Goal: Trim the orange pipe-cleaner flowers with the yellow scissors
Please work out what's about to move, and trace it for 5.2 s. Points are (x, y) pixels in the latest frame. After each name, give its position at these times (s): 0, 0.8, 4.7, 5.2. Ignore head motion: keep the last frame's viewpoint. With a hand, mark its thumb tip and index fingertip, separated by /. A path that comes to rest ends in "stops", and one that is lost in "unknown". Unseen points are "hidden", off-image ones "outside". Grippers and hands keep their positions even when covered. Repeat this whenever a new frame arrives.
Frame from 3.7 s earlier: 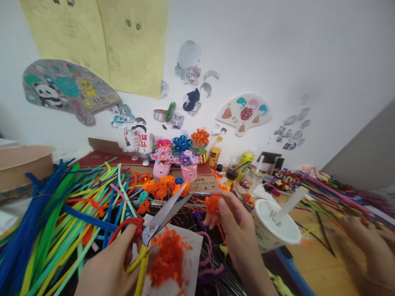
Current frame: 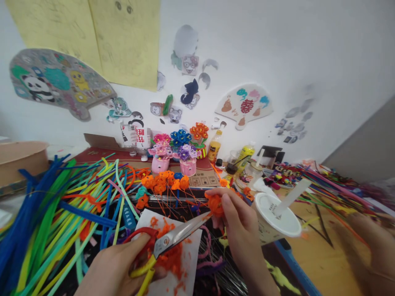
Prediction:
right hand: (223, 194)/(207, 195) (222, 193)/(211, 189) (220, 204)/(212, 189) (220, 205)/(213, 189)

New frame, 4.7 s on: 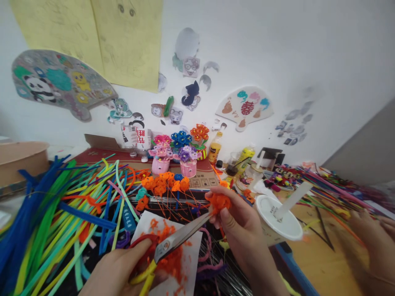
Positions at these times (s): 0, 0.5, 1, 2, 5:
scissors with yellow and red handles: (163, 248) hidden hidden (159, 241) hidden
orange pipe-cleaner flower: (219, 203) (219, 204) (219, 203) (217, 216) (218, 218)
right hand: (221, 207)/(213, 191) (222, 208)/(214, 192) (221, 207)/(214, 192) (215, 199)/(215, 211) (215, 200)/(208, 217)

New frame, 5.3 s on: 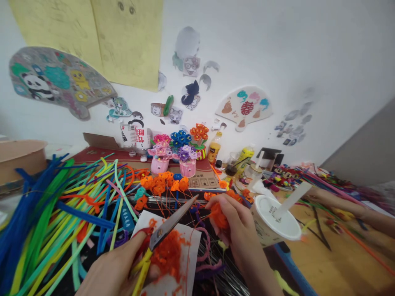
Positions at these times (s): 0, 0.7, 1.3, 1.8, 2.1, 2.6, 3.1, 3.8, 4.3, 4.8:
scissors with yellow and red handles: (157, 236) (163, 243) (163, 244) (163, 245) (150, 229) (155, 235) (152, 234) (163, 249) (139, 222) (129, 218)
orange pipe-cleaner flower: (218, 215) (217, 220) (218, 222) (218, 222) (212, 219) (198, 225) (196, 218) (204, 219) (203, 219) (206, 206)
left hand: (148, 257)/(151, 252) (138, 261)/(144, 255) unknown
right hand: (218, 196)/(209, 211) (212, 198)/(209, 215) (212, 200)/(207, 220) (213, 200)/(207, 219) (211, 201)/(204, 219) (196, 205)/(188, 222) (183, 233)/(193, 195) (193, 223)/(189, 212) (202, 212)/(194, 207) (200, 224)/(201, 203)

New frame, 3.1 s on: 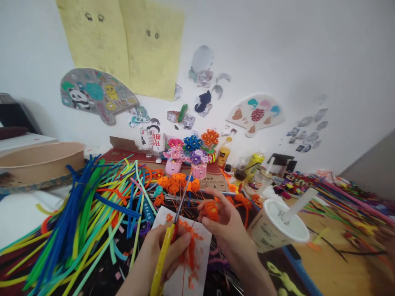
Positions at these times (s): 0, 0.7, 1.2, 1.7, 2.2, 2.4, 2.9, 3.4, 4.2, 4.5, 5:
scissors with yellow and red handles: (175, 222) (184, 235) (164, 212) (159, 207) (158, 207) (159, 206) (159, 207) (161, 207) (154, 204) (145, 204) (175, 224)
orange pipe-cleaner flower: (211, 211) (217, 214) (217, 213) (220, 202) (224, 213) (223, 214) (222, 213) (225, 214) (217, 211) (235, 206) (248, 207)
left hand: (191, 231)/(186, 249) (202, 253)/(192, 257) (180, 232)/(177, 237) (178, 232)/(177, 233) (176, 231)/(173, 236) (175, 230)/(171, 239) (178, 232)/(172, 243) (179, 230)/(177, 234) (179, 225)/(175, 229) (158, 213)/(165, 220) (173, 243)/(168, 235)
right hand: (201, 222)/(208, 193) (208, 215)/(203, 207) (216, 208)/(208, 204) (215, 215)/(215, 200) (205, 216)/(209, 218) (208, 213)/(208, 221) (212, 215)/(208, 222) (211, 216)/(213, 208) (211, 216)/(209, 213) (222, 204)/(225, 203) (232, 197)/(237, 200)

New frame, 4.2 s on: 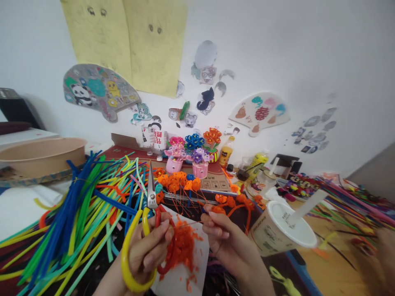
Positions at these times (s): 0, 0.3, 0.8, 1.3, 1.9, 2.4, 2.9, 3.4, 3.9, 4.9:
scissors with yellow and red handles: (152, 201) (143, 202) (173, 223) (176, 227) (180, 232) (179, 230) (158, 227) (147, 210) (148, 208) (150, 204)
orange pipe-cleaner flower: (218, 211) (236, 207) (251, 208) (261, 208) (259, 204) (257, 205) (231, 211) (224, 213) (226, 212) (219, 204)
left hand: (177, 225)/(173, 228) (156, 211)/(164, 218) (171, 242)/(166, 234) unknown
right hand: (211, 216)/(210, 213) (223, 204)/(226, 204) (234, 197)/(239, 201) (245, 200)/(250, 200) (246, 200)/(248, 197) (245, 199)/(248, 197) (216, 204)/(219, 205) (210, 221)/(211, 200) (206, 211)/(209, 210) (212, 208)/(210, 209)

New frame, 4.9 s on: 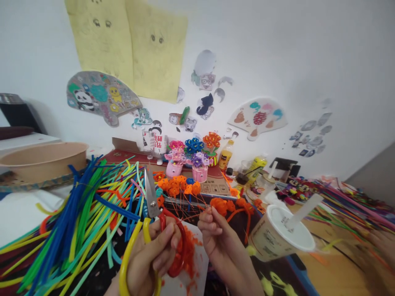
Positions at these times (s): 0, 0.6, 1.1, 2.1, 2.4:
scissors with yellow and red handles: (152, 209) (158, 200) (160, 201) (179, 233) (178, 236)
orange pipe-cleaner flower: (219, 209) (226, 207) (230, 209) (249, 211) (253, 215)
left hand: (176, 224)/(173, 247) (181, 219)/(172, 235) (185, 217)/(176, 237) (180, 257)/(171, 247) (176, 259)/(170, 254)
right hand: (213, 212)/(210, 214) (216, 211)/(211, 212) (220, 211)/(215, 211) (230, 209)/(228, 213) (233, 213)/(233, 216)

